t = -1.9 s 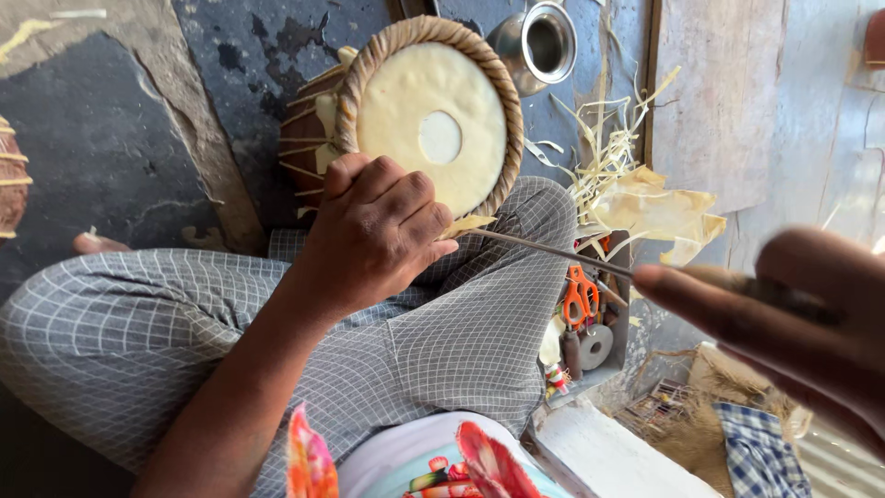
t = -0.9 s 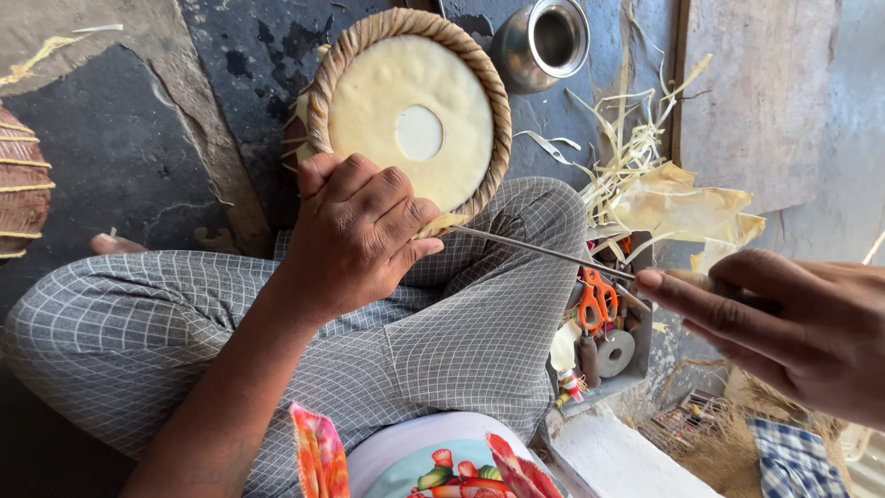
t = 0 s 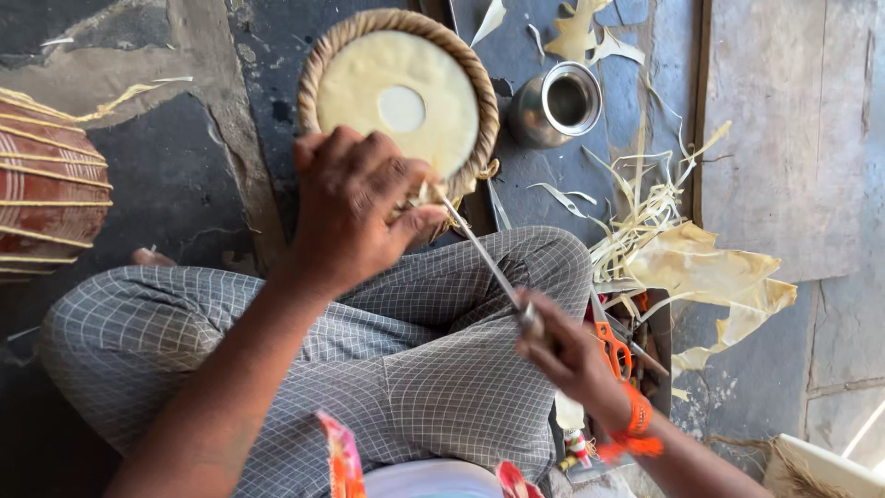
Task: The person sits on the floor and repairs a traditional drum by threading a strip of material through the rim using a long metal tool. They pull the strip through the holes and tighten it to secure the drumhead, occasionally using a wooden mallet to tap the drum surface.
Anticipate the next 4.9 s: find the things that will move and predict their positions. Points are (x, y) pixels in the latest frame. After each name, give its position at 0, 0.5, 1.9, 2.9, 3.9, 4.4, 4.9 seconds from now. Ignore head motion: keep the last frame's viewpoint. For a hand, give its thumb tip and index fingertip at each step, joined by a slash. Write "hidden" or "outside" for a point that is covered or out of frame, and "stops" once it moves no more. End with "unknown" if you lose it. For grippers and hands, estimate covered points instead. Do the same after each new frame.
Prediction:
small wooden drum with braided rim: (398, 122) (392, 129) (403, 150) (410, 147) (382, 98) (362, 96) (415, 142)
long metal awl with wooden handle: (509, 293) (516, 196) (424, 296) (424, 296) (423, 215) (438, 258) (437, 451)
left hand: (452, 213)/(429, 175) (427, 187)/(413, 141) (432, 192)/(451, 177) (435, 221)/(426, 214) (412, 90)/(394, 58) (373, 21)/outside (423, 226)/(429, 196)
right hand: (532, 343)/(525, 294) (543, 232)/(540, 194) (463, 208)/(457, 200) (468, 217)/(471, 205) (421, 219)/(417, 190) (445, 316)/(444, 302) (461, 272)/(464, 257)

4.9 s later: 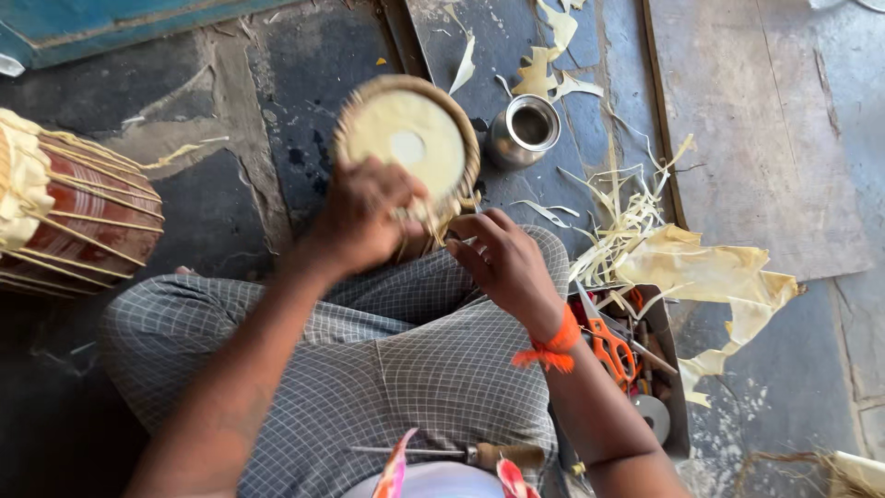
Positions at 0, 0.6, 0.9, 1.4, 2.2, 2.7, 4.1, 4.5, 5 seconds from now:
small wooden drum with braided rim: (407, 163) (402, 156) (396, 160) (389, 166) (390, 176) (389, 160) (390, 170) (378, 139) (355, 123)
long metal awl with wooden handle: (459, 452) (459, 452) (459, 452) (467, 413) (499, 175) (505, 187) (630, 86) (512, 97) (411, 94)
left hand: (422, 231)/(421, 201) (423, 233)/(424, 205) (421, 234)/(422, 194) (416, 217)/(414, 186) (382, 183)/(352, 132) (378, 181)/(351, 131) (357, 179)/(353, 134) (378, 175)/(385, 147) (348, 164)/(356, 130)
right hand: (458, 266)/(460, 254) (435, 258)/(433, 258) (429, 300)/(435, 295) (480, 423)/(471, 424) (447, 166)/(454, 183) (453, 190)/(462, 198) (560, 121)/(590, 98) (497, 100)/(510, 82) (446, 15)/(446, 12)

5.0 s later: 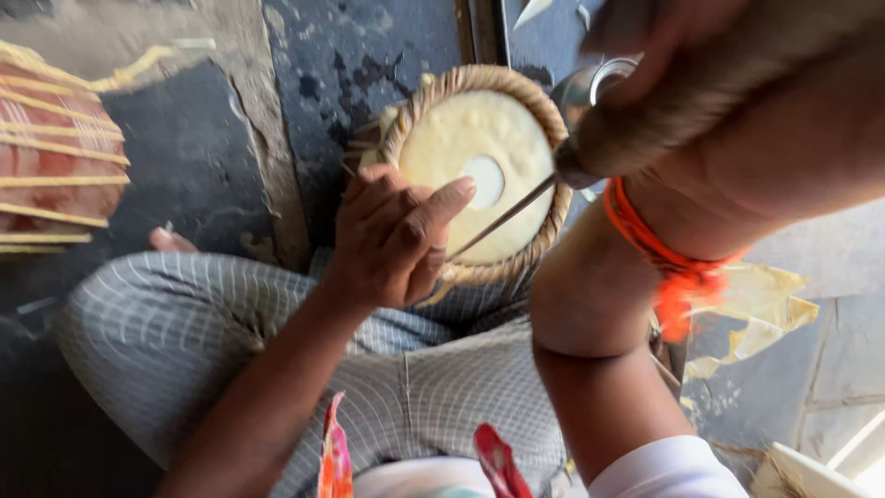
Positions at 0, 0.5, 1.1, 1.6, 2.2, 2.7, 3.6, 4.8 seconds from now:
small wooden drum with braided rim: (463, 177) (464, 168) (481, 225) (465, 254) (454, 213) (458, 203) (462, 178) (343, 79)
long metal awl with wooden handle: (574, 166) (534, 128) (503, 218) (511, 274) (583, 310) (584, 256) stops
left hand: (443, 242)/(463, 190) (439, 214)/(457, 170) (445, 238)/(453, 194) (442, 257)/(443, 222) (465, 126)/(450, 53) (489, 123)/(489, 83) (483, 61)/(490, 27) (277, 36)/(291, 14)
right hand: (761, 135)/(735, 93) (774, 105)/(693, 92) (540, 48)/(495, 114) (586, 143)/(569, 174) (631, 177)/(631, 145) (675, 155)/(632, 133) (576, 341)/(565, 308) (680, 265)/(680, 265)

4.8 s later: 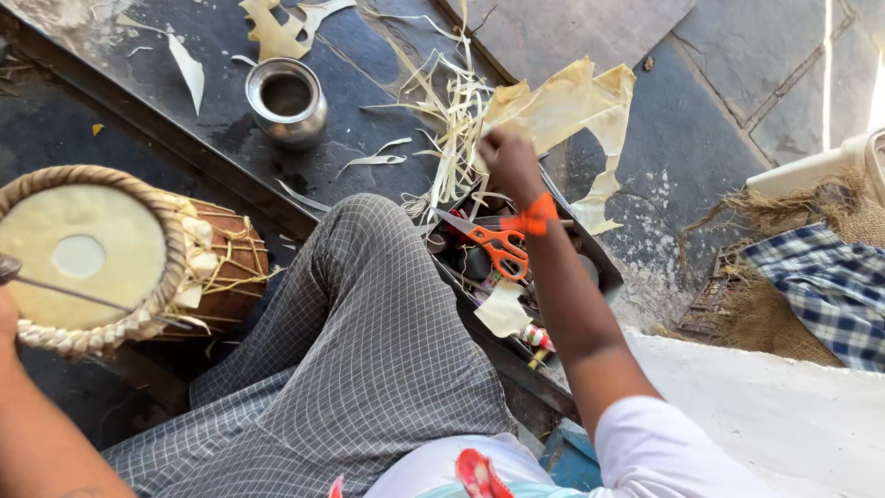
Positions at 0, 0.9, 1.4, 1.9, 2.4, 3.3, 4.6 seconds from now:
small wooden drum with braided rim: (118, 260) (166, 234) (151, 260) (154, 250) (157, 249) (148, 270) (148, 270)
thin pale rawhide strip: hidden hidden (466, 118) (392, 142) (318, 44) (279, 463) outside
left hand: (39, 278)/(36, 258) (46, 199)/(41, 196) (20, 208)/(21, 209) (34, 200)/(38, 206) (41, 202)/(43, 204) (135, 431)/(140, 407) (240, 476)/(211, 451)
right hand: (476, 142)/(481, 142) (479, 110)/(486, 108) (479, 109)/(474, 91) (367, 120)/(370, 124) (323, 72)/(317, 56) (226, 418)/(232, 407) (266, 399)/(265, 399)

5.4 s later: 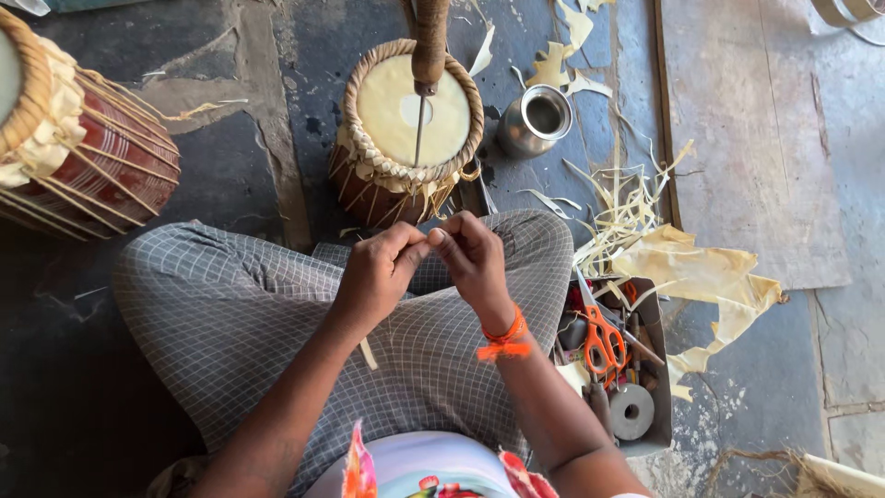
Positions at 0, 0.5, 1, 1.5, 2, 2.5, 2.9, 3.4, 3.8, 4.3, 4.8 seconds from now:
small wooden drum with braided rim: (408, 134) (408, 134) (408, 134) (408, 134) (402, 128) (398, 113) (417, 110) (411, 149) (415, 162) (399, 141) (399, 141)
long metal awl with wooden handle: (426, 80) (426, 80) (426, 80) (434, 87) (436, 83) (440, 66) (442, 262) (437, 405) stops
thin pale rawhide strip: (366, 346) (396, 271) (390, 282) hidden hidden hidden hidden (394, 238) (423, 236) (408, 208) (416, 190)
left hand: (430, 243)/(421, 244) (403, 213)/(400, 207) (412, 214)/(411, 209) (419, 215)/(419, 209) (417, 206)/(382, 183) (399, 190)/(438, 175) (407, 179)/(435, 167) (410, 205)/(400, 151) (398, 224)/(382, 187) (394, 235)/(401, 240) (399, 228)/(408, 237)
right hand: (436, 231)/(445, 243) (478, 207)/(474, 220) (468, 210)/(463, 224) (449, 14)/outside outside/(442, 11) outside (457, 271)/(432, 244) (423, 187)/(429, 168) (436, 162)/(441, 165) (432, 170)/(418, 177) (433, 151)/(431, 154)

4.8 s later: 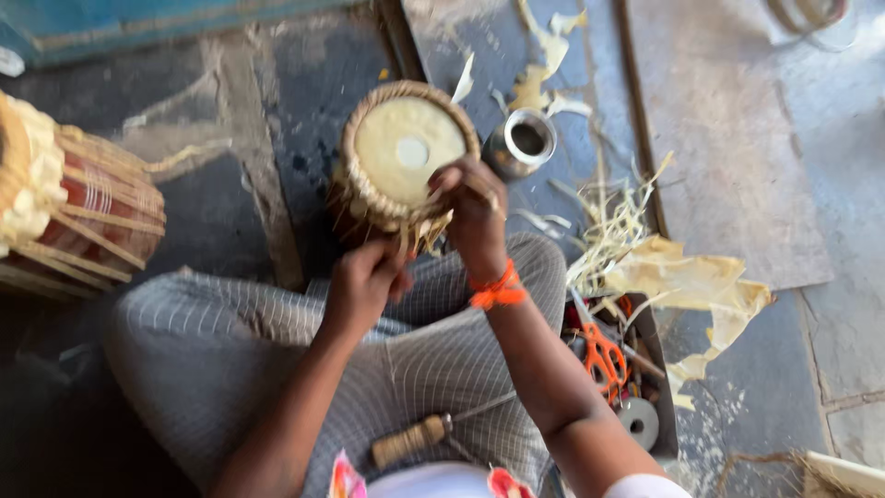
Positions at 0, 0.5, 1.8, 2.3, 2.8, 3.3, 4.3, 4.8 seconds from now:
small wooden drum with braided rim: (405, 166) (405, 166) (405, 166) (405, 166) (405, 166) (405, 166) (392, 124) (374, 111)
long metal awl with wooden handle: (445, 423) (445, 423) (445, 423) (445, 423) (492, 372) (604, 122) (548, 126) (438, 137)
thin pale rawhide strip: (429, 221) (451, 203) (478, 215) (446, 183) stops
left hand: (404, 252)/(412, 259) (410, 253)/(420, 256) (400, 244)/(406, 249) (364, 262)/(369, 259) (370, 238)/(370, 233) (400, 247)/(369, 211) (413, 183)/(377, 118) (410, 176)/(377, 116)
right hand: (440, 175)/(437, 179) (432, 193)/(439, 185) (442, 211)/(435, 216) (491, 189)/(485, 195) (467, 401)/(448, 359) (617, 115)/(654, 99) (712, 39)/(647, 40) (642, 15)/(562, 57)

